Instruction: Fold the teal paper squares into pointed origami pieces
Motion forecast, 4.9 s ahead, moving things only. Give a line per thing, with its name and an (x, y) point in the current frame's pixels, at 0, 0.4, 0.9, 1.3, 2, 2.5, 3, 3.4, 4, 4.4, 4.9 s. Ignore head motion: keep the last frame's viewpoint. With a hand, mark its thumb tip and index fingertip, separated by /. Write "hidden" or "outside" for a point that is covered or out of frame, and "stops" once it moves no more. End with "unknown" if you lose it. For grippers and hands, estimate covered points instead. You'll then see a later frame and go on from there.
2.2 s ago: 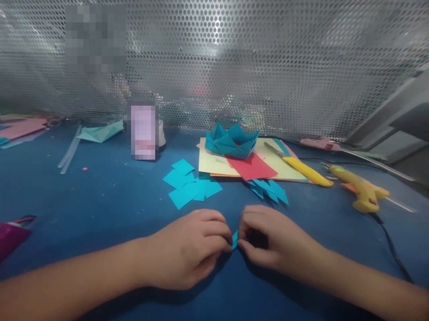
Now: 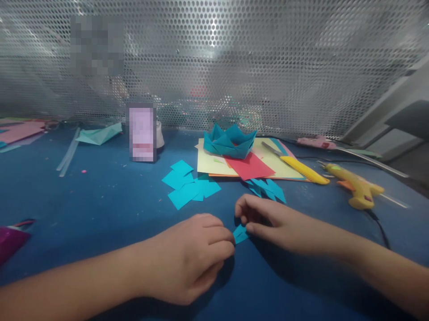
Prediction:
teal folded paper piece: (239, 235) (242, 236) (249, 238) (235, 213) (237, 222) (246, 236) (247, 241) (248, 249) (284, 182) (280, 186) (283, 187)
left hand: (221, 261)/(238, 264) (234, 263)/(238, 261) (235, 262)/(241, 247) (239, 239)/(221, 210) (243, 247)/(238, 218) (237, 256)/(237, 228) (244, 243)/(229, 250) (251, 244)/(231, 250) (243, 245)/(241, 237) (238, 246)/(239, 240) (234, 245)/(242, 241)
right hand: (247, 225)/(240, 221) (255, 232)/(242, 226) (247, 237)/(247, 231) (237, 237)/(236, 215) (231, 239)/(239, 237) (234, 244)/(233, 248) (248, 230)/(246, 238) (254, 250)/(235, 239) (287, 176)/(287, 186) (296, 179)/(286, 186) unknown

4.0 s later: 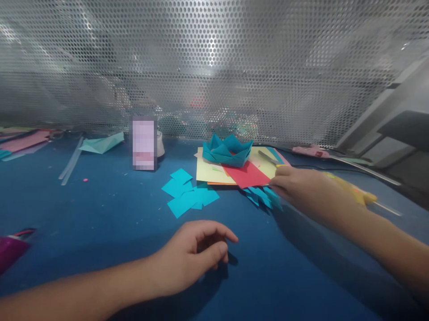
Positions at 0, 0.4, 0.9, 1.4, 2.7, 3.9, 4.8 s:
teal paper square: (174, 188) (174, 188) (174, 188) (174, 188) (196, 205) (223, 228) (226, 222)
teal paper square: (181, 177) (181, 177) (181, 177) (181, 177) (193, 192) (195, 202) (198, 204)
left hand: (236, 250)/(235, 244) (231, 251)/(234, 246) (228, 251)/(236, 248) (229, 258)/(240, 259) (203, 209)/(197, 183) (217, 239)/(219, 220) (224, 238)/(216, 244)
right hand: (278, 185)/(279, 195) (286, 189)/(278, 195) unknown

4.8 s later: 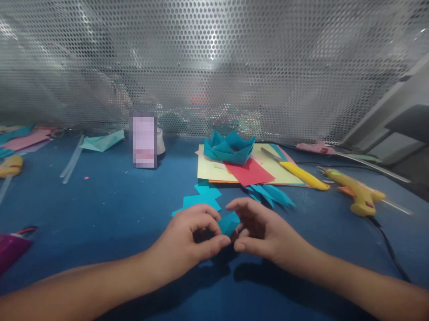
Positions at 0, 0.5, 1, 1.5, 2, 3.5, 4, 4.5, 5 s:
teal paper square: (229, 224) (232, 232) (234, 237) (236, 239) (232, 243) (230, 242) (219, 234) (218, 235) (215, 237)
left hand: (227, 239)/(218, 246) (229, 239)/(222, 224) (238, 241)/(223, 220) (242, 241)/(225, 234) (238, 241)/(220, 232) (229, 239)/(219, 234) (215, 230)/(228, 233) (218, 236)/(229, 237) (213, 232)/(221, 235)
right hand: (232, 247)/(229, 214) (229, 238)/(237, 233) (227, 235)/(237, 233) (225, 235)/(243, 233) (226, 234)/(240, 233) (227, 226)/(243, 234) (240, 227)/(230, 232) (235, 235)/(222, 238) (234, 233)/(220, 237)

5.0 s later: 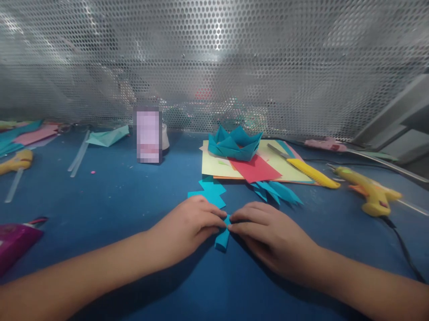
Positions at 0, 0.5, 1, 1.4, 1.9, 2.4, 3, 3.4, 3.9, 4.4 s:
teal paper square: (224, 233) (222, 233) (222, 232) (222, 232) (222, 231) (223, 231) (224, 230) (223, 230) (224, 234) (231, 227)
left hand: (221, 228)/(229, 231) (218, 249)/(228, 230) (216, 235)/(226, 231) (219, 238)/(226, 230) (218, 240)/(222, 231) (216, 239)/(215, 237) (216, 242)/(217, 234) (213, 240)/(226, 223) (202, 223)/(220, 214) (227, 251)/(238, 252)
right hand: (243, 230)/(228, 233) (242, 242)/(221, 240) (238, 246)/(220, 241) (237, 245)/(220, 240) (238, 245)/(219, 240) (241, 228)/(227, 225) (240, 260)/(225, 258) (245, 218)/(229, 214) (233, 235)/(225, 238) (240, 228)/(235, 237)

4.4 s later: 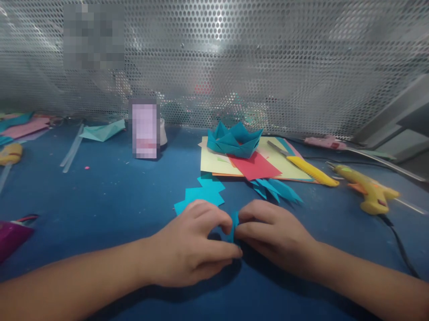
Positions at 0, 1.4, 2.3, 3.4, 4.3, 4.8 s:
teal paper square: (232, 228) (229, 228) (228, 227) (228, 226) (237, 236) (243, 238)
left hand: (228, 255)/(240, 255) (224, 252)/(232, 257) (224, 253)/(230, 256) (225, 255)/(231, 256) (229, 252)/(228, 246) (233, 260)/(236, 257)
right hand: (241, 230)/(235, 239) (237, 235)/(239, 241) (236, 236)/(239, 240) (238, 237)/(239, 239) (243, 223)/(236, 228) (247, 225)/(247, 231)

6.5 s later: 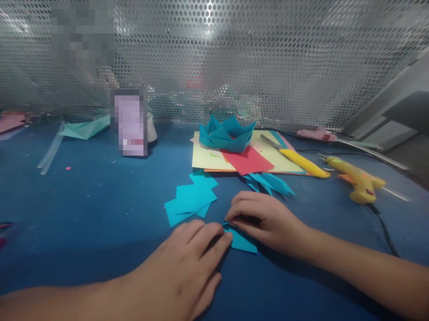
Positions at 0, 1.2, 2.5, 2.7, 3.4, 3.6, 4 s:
left hand: (220, 269)/(234, 240) (217, 272)/(231, 251) (219, 268)/(228, 249) (220, 263)/(231, 245) (215, 271)/(227, 255) (214, 266)/(228, 249) (214, 270)/(226, 255)
right hand: (232, 220)/(228, 225) (232, 220)/(226, 225) (235, 225)/(226, 228) (235, 224)/(226, 229) (246, 221)/(227, 225) (243, 227)/(224, 227) (248, 216)/(233, 221)

